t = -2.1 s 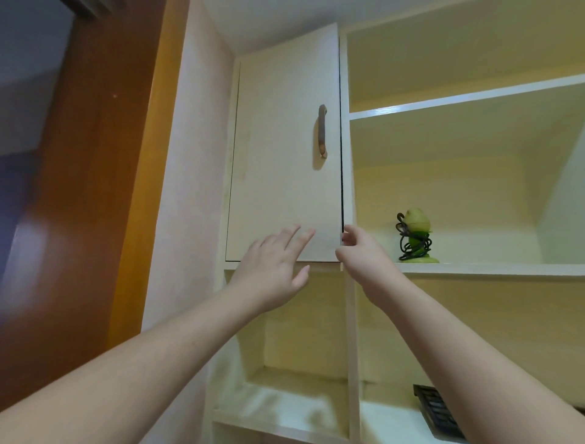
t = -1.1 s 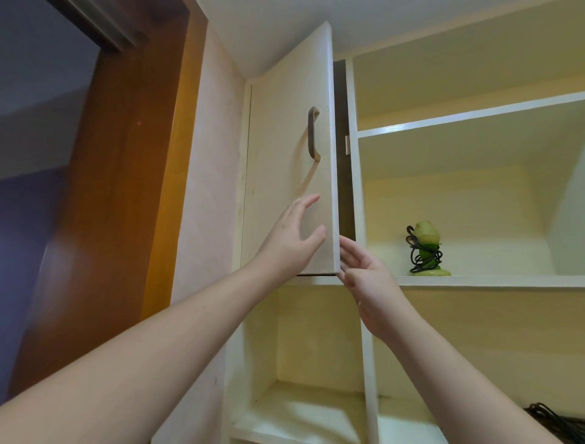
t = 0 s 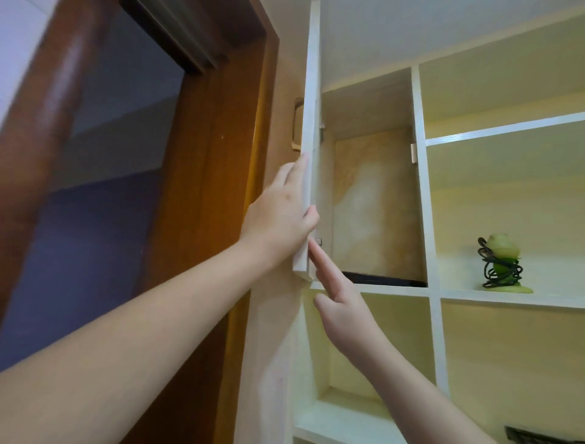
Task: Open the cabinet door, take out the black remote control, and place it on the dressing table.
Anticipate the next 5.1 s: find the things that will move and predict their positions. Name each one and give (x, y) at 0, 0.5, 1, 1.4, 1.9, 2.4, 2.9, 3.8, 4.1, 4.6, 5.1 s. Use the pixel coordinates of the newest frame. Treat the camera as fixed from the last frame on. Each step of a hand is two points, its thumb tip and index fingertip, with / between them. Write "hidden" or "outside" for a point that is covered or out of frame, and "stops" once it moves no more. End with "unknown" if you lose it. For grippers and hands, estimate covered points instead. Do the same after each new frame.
cream cabinet door with handle: (311, 146) (293, 145) (283, 142) (280, 144) (296, 183) stops
black remote control: (384, 280) (384, 280) (384, 280) (384, 280) (384, 280) (384, 280) (384, 280) (363, 280) (360, 280) (361, 278) (361, 261)
left hand: (317, 200)/(307, 147) (297, 232)/(279, 216) (285, 232)/(279, 202) (308, 266)/(313, 226) (351, 292)/(350, 261) (356, 271)/(350, 257) (359, 278)/(352, 280) (324, 268)/(334, 267) (331, 275)/(332, 269) (342, 274)/(333, 267) (346, 268)/(335, 240)
right hand: (318, 297)/(304, 237) (287, 305)/(279, 237) (318, 314)/(304, 262) (369, 314)/(355, 265) (396, 303)/(383, 261) (384, 285)/(378, 257) (379, 273)/(377, 259) (386, 274)/(384, 277) (383, 275)/(368, 263) (387, 271)/(380, 261) (379, 250)/(386, 244)

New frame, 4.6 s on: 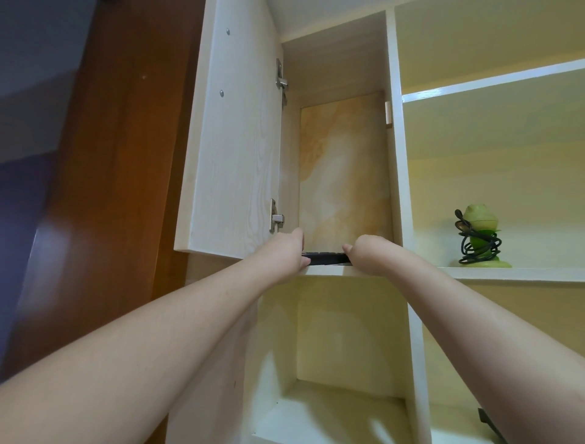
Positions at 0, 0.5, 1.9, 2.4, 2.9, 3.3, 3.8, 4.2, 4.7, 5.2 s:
black remote control: (327, 258) (326, 237) outside hidden hidden hidden hidden hidden hidden hidden
left hand: (306, 255)/(296, 248) (310, 248)/(298, 216) outside/(404, 402) unknown
right hand: (358, 250)/(349, 239) (348, 226)/(356, 219) outside unknown

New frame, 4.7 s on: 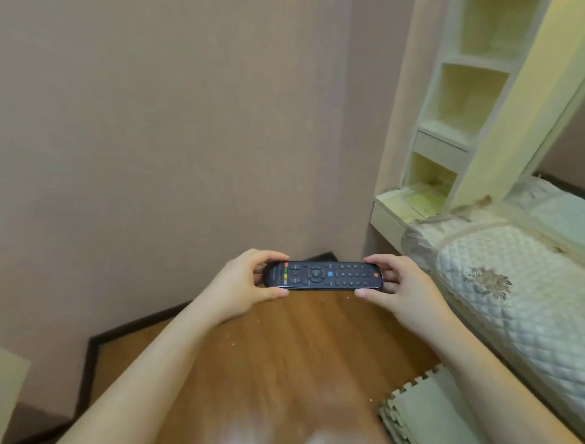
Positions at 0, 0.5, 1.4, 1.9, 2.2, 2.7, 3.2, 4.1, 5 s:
black remote control: (323, 275) (374, 252) (410, 218) (471, 219) (473, 220) (472, 228) (490, 239) (501, 237) (496, 233)
left hand: (287, 293)/(291, 259) (344, 257)/(351, 232) (382, 213)/(394, 199) (443, 208)/(457, 197) (448, 208)/(461, 199) (451, 216)/(466, 209) (469, 228)/(480, 221) (482, 221)/(487, 214) (472, 219)/(480, 215)
right hand: (354, 295)/(361, 261) (401, 267)/(411, 243) (424, 229)/(441, 216) (485, 231)/(506, 222) (486, 230)/(506, 222) (478, 238)/(498, 235) (502, 245)/(521, 246) (533, 248)/(537, 249) (533, 252)/(536, 253)

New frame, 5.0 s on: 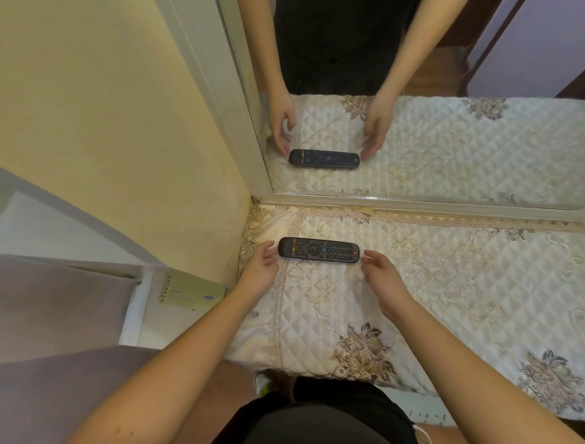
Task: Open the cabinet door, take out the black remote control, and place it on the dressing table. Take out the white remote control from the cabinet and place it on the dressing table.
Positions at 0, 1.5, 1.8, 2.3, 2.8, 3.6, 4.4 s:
left hand: (273, 265)/(274, 243) outside outside outside outside unknown
right hand: (367, 265)/(364, 252) outside outside outside outside unknown

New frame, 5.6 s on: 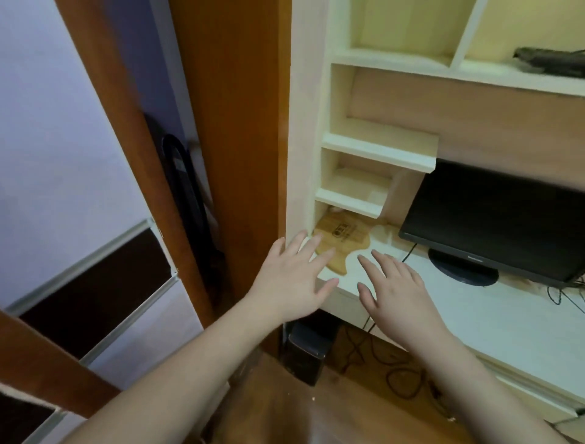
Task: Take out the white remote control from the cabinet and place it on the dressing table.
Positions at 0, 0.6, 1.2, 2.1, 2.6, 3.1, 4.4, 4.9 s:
left hand: (338, 276)/(333, 244) (418, 146)/(418, 115) (425, 24)/(416, 8) outside outside outside outside outside
right hand: (358, 281)/(361, 251) (440, 159)/(440, 145) (456, 52)/(465, 28) outside outside outside outside outside

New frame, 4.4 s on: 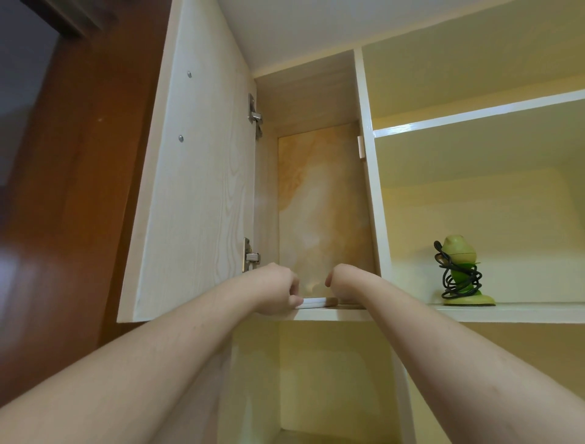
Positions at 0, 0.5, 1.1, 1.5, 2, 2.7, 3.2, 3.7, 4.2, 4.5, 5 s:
white remote control with red face: (314, 302) (316, 300) (309, 278) (340, 309) outside hidden hidden hidden hidden hidden hidden
left hand: (301, 297)/(291, 296) (305, 299)/(288, 287) (297, 295)/(280, 262) (307, 350)/(295, 289) outside unknown
right hand: (337, 291)/(335, 285) (338, 295)/(340, 301) (349, 262)/(338, 263) (399, 301)/(370, 303) outside unknown

